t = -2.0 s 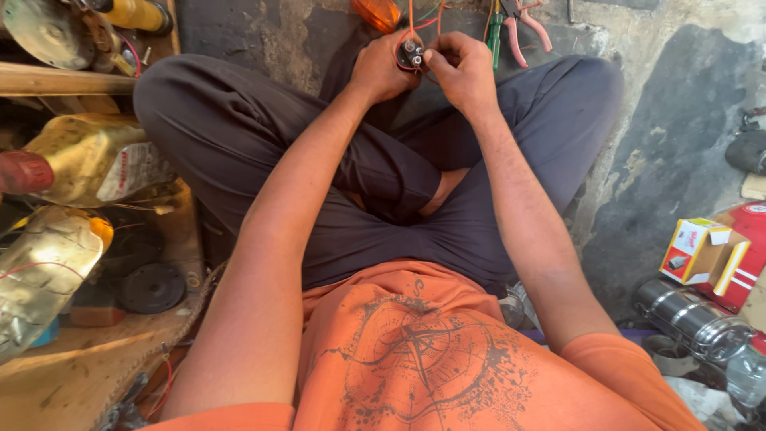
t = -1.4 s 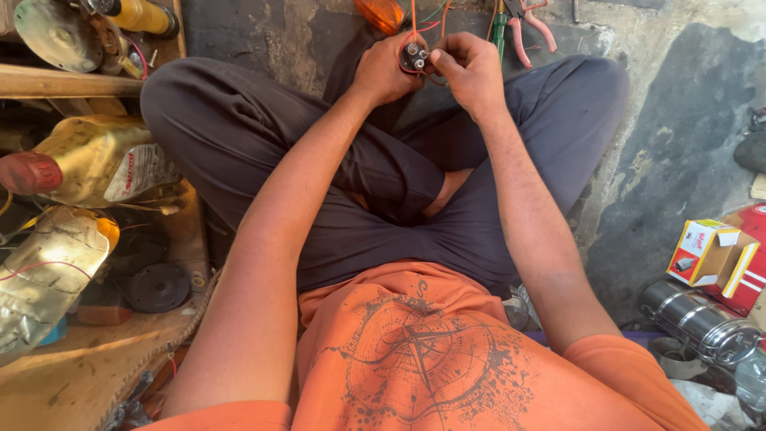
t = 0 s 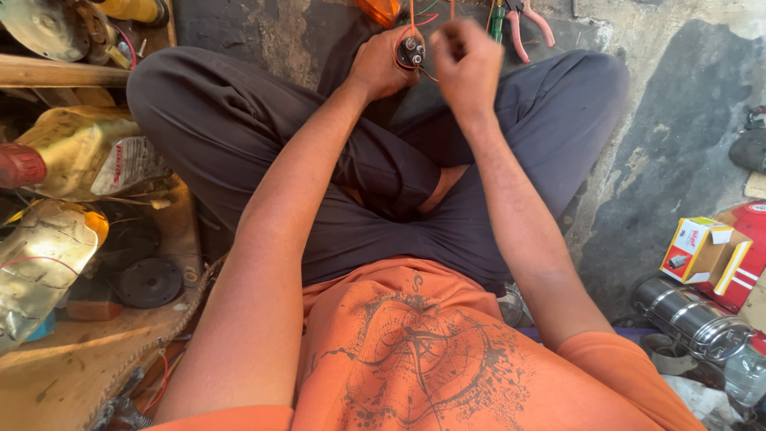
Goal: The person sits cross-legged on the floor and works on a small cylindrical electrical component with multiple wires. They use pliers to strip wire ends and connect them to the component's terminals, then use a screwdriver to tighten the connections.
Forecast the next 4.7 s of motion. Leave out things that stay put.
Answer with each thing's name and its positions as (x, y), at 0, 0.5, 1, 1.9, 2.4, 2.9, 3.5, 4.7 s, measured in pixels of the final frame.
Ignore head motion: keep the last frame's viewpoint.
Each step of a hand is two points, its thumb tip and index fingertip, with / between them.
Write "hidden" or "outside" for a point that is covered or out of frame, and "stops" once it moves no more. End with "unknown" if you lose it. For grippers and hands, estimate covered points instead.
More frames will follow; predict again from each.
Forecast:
orange electrical wire: (452, 10) (457, 9) (472, 3) outside outside outside outside (454, 3)
right hand: (438, 32)/(445, 28) (462, 25)/(466, 21) (498, 3)/(502, 0) (436, 43)/(440, 38) (443, 41)/(449, 35) (431, 49)/(442, 44) (429, 46)/(442, 43) (444, 41)/(451, 39)

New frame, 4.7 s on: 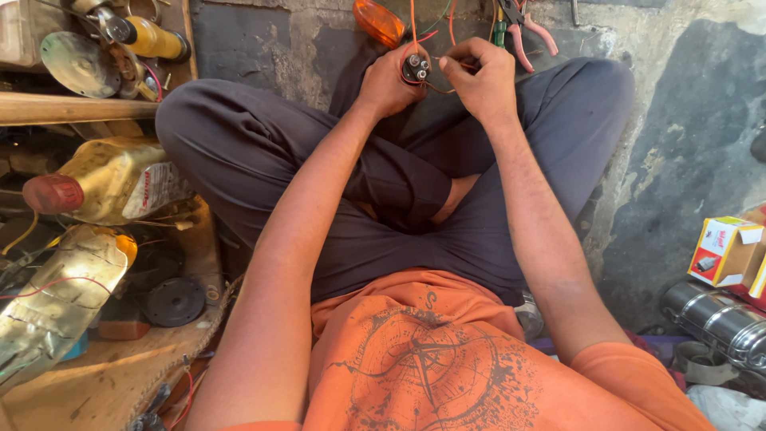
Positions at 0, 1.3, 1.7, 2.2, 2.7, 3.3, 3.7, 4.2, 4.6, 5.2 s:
left hand: (424, 90)/(421, 65) (420, 94)/(420, 70) (422, 91)/(420, 70) (426, 86)/(424, 64) (427, 85)/(421, 66) (423, 87)/(417, 65) (424, 86)/(418, 66) (414, 97)/(415, 67) (412, 104)/(415, 71) (424, 93)/(423, 65)
right hand: (443, 59)/(451, 58) (444, 68)/(452, 67) (443, 70)/(451, 70) (459, 61)/(464, 60) (450, 64)/(457, 61) (445, 65)/(452, 63) (447, 61)/(453, 59) (437, 69)/(445, 66) (436, 68)/(443, 66) (446, 61)/(453, 61)

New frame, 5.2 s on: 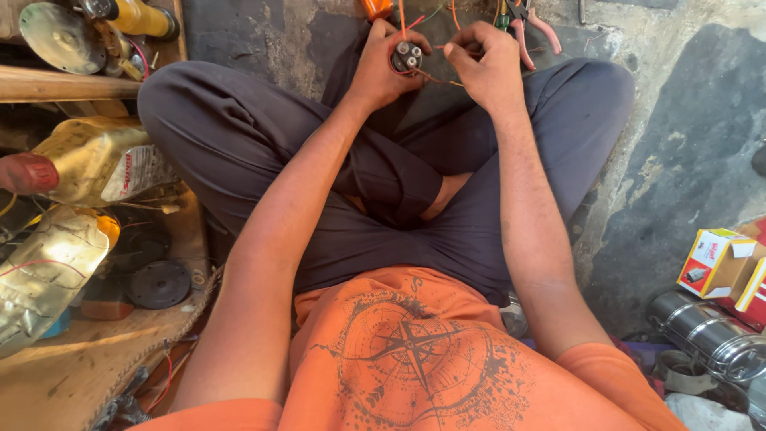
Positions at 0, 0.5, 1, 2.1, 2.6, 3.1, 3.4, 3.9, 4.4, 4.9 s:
right hand: (448, 48)/(455, 49) (441, 66)/(457, 47) (442, 59)/(445, 51) (441, 49)/(447, 43) (445, 56)/(447, 56) (438, 61)/(442, 62) (441, 61)/(445, 62) stops

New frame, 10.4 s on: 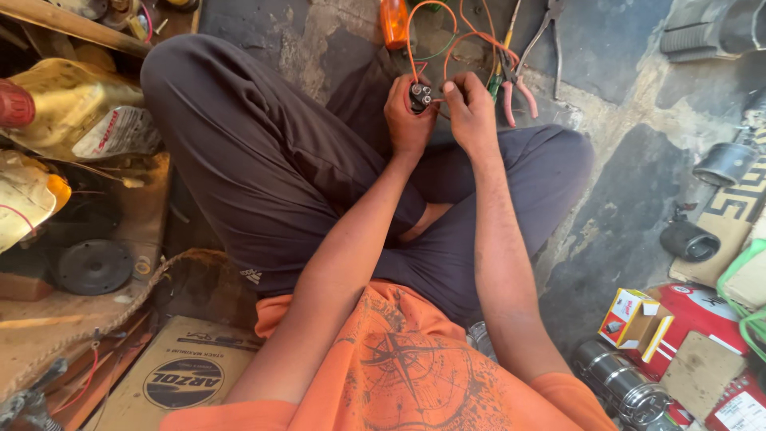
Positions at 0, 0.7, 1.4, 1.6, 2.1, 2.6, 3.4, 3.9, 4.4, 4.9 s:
orange electrical wire: (452, 47) (448, 55) (443, 60) (441, 61) (446, 60) (444, 65) (463, 61) (448, 72) (458, 68) (483, 42)
left hand: (435, 100)/(423, 86) (437, 101)/(426, 92) (434, 98)/(425, 89) (436, 101)/(424, 92) (430, 108)/(424, 93) (430, 102)/(419, 96) (426, 109)/(422, 94) (432, 107)/(404, 85) (437, 111)/(404, 77) (437, 112)/(424, 85)
right hand: (450, 83)/(450, 90) (445, 93)/(441, 105) (443, 94)/(437, 107) (446, 92)/(438, 107) (446, 87)/(443, 101) (434, 96)/(437, 102) (468, 81)/(465, 89) (466, 85)/(454, 98) (461, 87)/(450, 94) (609, 92)/(651, 81)

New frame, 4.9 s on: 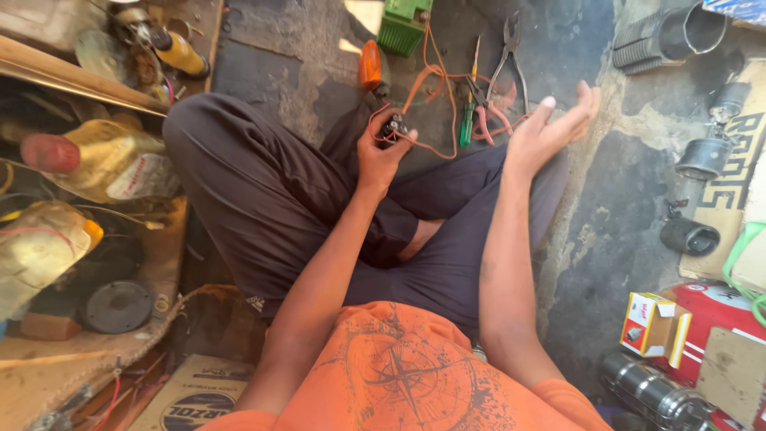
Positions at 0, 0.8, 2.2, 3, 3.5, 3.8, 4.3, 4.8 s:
small black cylindrical relay with terminals: (391, 131) (400, 149) (401, 139) (407, 141) (399, 147) stops
orange electrical wire: (443, 77) (449, 108) (447, 105) (452, 100) (458, 106) (453, 110) (448, 109) (456, 111)
left hand: (414, 135)/(401, 115) (414, 166)/(409, 138) (414, 151)/(407, 132) (417, 159)/(409, 142) (413, 159)/(409, 142) (416, 158)/(412, 135) (420, 161)/(411, 136) (423, 163)/(414, 138)
right hand: (550, 101)/(579, 87) (426, 151)/(428, 144) (428, 143)/(432, 139) (429, 138)/(431, 137) (423, 148)/(426, 145) (428, 145)/(434, 141) (436, 140)/(443, 134) (423, 143)/(424, 139)

